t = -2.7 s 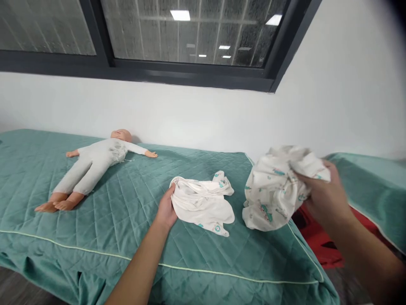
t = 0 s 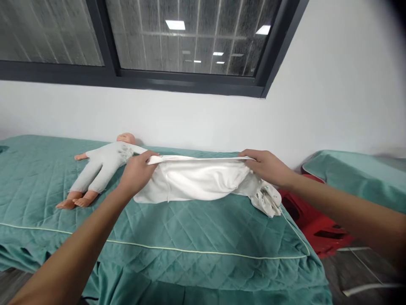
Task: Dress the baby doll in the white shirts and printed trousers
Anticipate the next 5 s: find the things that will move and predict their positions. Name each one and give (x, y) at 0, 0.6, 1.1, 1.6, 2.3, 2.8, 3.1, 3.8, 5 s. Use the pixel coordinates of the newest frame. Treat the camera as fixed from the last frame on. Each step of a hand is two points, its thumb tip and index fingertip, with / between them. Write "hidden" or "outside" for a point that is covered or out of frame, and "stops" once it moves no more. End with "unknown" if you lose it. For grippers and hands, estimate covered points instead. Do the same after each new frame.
white long-sleeved baby shirt: (197, 179) (194, 202) (193, 202) (192, 192) (193, 179) stops
left hand: (157, 160)/(160, 156) (179, 191)/(180, 190) (188, 183)/(183, 177) (186, 173)/(183, 162) (186, 165)/(183, 155) (186, 165)/(183, 156) (185, 166)/(183, 156) (186, 166)/(181, 161) (186, 175)/(180, 169)
right hand: (246, 159)/(235, 160) (208, 187)/(203, 181) (192, 182)/(205, 177) (198, 177)/(205, 166) (202, 168)/(205, 161) (201, 168)/(205, 158) (198, 169)/(203, 160) (200, 168)/(206, 162) (198, 175)/(202, 168)

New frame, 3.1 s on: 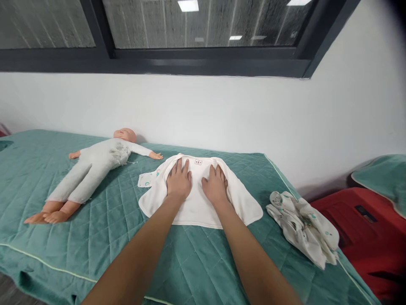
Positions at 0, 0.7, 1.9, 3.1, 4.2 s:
left hand: (189, 172)/(187, 159) (190, 172)/(186, 165) (190, 184)/(183, 174) (140, 184)/(141, 179) (135, 171)/(136, 165)
right hand: (206, 177)/(213, 164) (209, 176)/(217, 168) (206, 185)/(212, 175) (189, 192)/(189, 192) (176, 177)/(177, 170)

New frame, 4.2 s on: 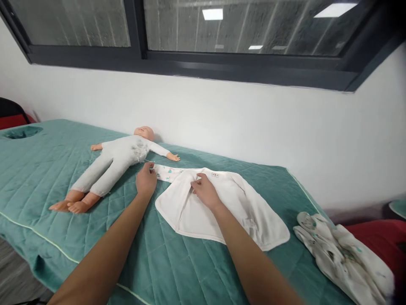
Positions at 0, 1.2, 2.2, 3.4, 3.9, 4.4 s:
white long-sleeved baby shirt: (214, 205) (206, 205) (205, 205) (199, 202) stops
right hand: (194, 182)/(195, 175) (256, 199)/(262, 199) (252, 197)/(260, 198) (289, 194)/(290, 194) (282, 200)/(285, 196) (276, 195)/(272, 188)

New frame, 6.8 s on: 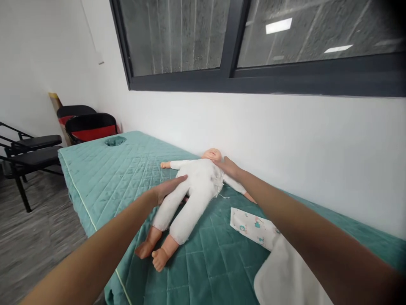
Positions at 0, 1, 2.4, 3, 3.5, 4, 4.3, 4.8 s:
baby doll: (199, 179) outside outside outside outside outside outside outside
white long-sleeved baby shirt: (285, 263) (285, 263) (252, 268) (255, 277) (256, 272) (259, 280) (264, 293) outside
left hand: (187, 176)/(191, 188) outside (279, 253)/(274, 240) (327, 281)/(318, 273) (294, 255)/(282, 248) (334, 268)/(314, 261) (372, 260)/(361, 278) (387, 250)/(362, 253)
right hand: (211, 160)/(220, 158) outside (342, 284)/(338, 272) (318, 267)/(315, 254) outside outside outside outside

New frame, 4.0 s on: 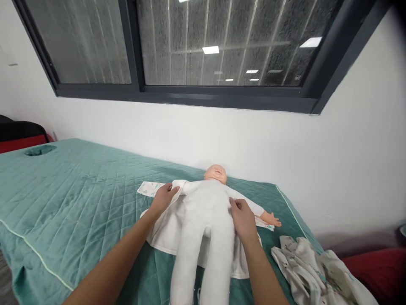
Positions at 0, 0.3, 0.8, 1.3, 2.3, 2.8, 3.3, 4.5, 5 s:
baby doll: (209, 208) (205, 204) (196, 202) (197, 204) (195, 204) (195, 206) (193, 206) (189, 202) (187, 202)
white long-sleeved baby shirt: (170, 220) (168, 223) (224, 244) (184, 193) (182, 196) (182, 200) (227, 239) (231, 235) (237, 230)
left hand: (178, 186)/(177, 189) (191, 177)/(187, 186) (197, 171)/(195, 177) (188, 201)/(194, 193) (185, 223)/(188, 211) (187, 223)/(187, 231) (224, 205)/(222, 192) (235, 207)/(235, 201) (232, 214)/(225, 210)
right hand: (232, 197)/(232, 206) (224, 195)/(226, 202) (216, 198)/(216, 198) (212, 201)/(215, 201) (212, 201)/(214, 201) (214, 201)/(215, 201) (241, 200)/(237, 211) (256, 204)/(259, 212) (267, 191)/(248, 198)

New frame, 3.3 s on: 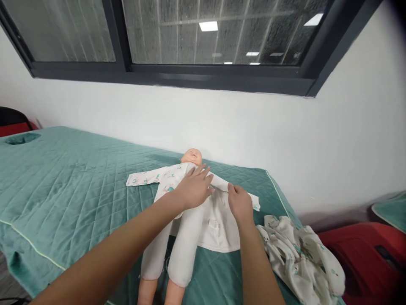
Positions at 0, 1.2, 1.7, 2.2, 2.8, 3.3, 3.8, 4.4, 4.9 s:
white long-sleeved baby shirt: (214, 219) (218, 215) (222, 210) (208, 211) (188, 186) (183, 198) (176, 192) (179, 197) (173, 195)
left hand: (213, 188)/(212, 177) (224, 191)/(225, 185) (221, 197)/(215, 193) (216, 190)/(218, 186) (184, 169)/(186, 161) (190, 184)/(192, 167) (156, 155)/(158, 163) (150, 154)/(146, 169) (154, 158)/(146, 170)
right hand: (231, 184)/(227, 194) (245, 187)/(247, 195) (255, 174)/(237, 181) (223, 173)/(212, 174) (183, 188)/(179, 176) (192, 182)/(195, 170) (199, 177)/(198, 174) (191, 165)/(192, 169) (176, 166)/(177, 168)

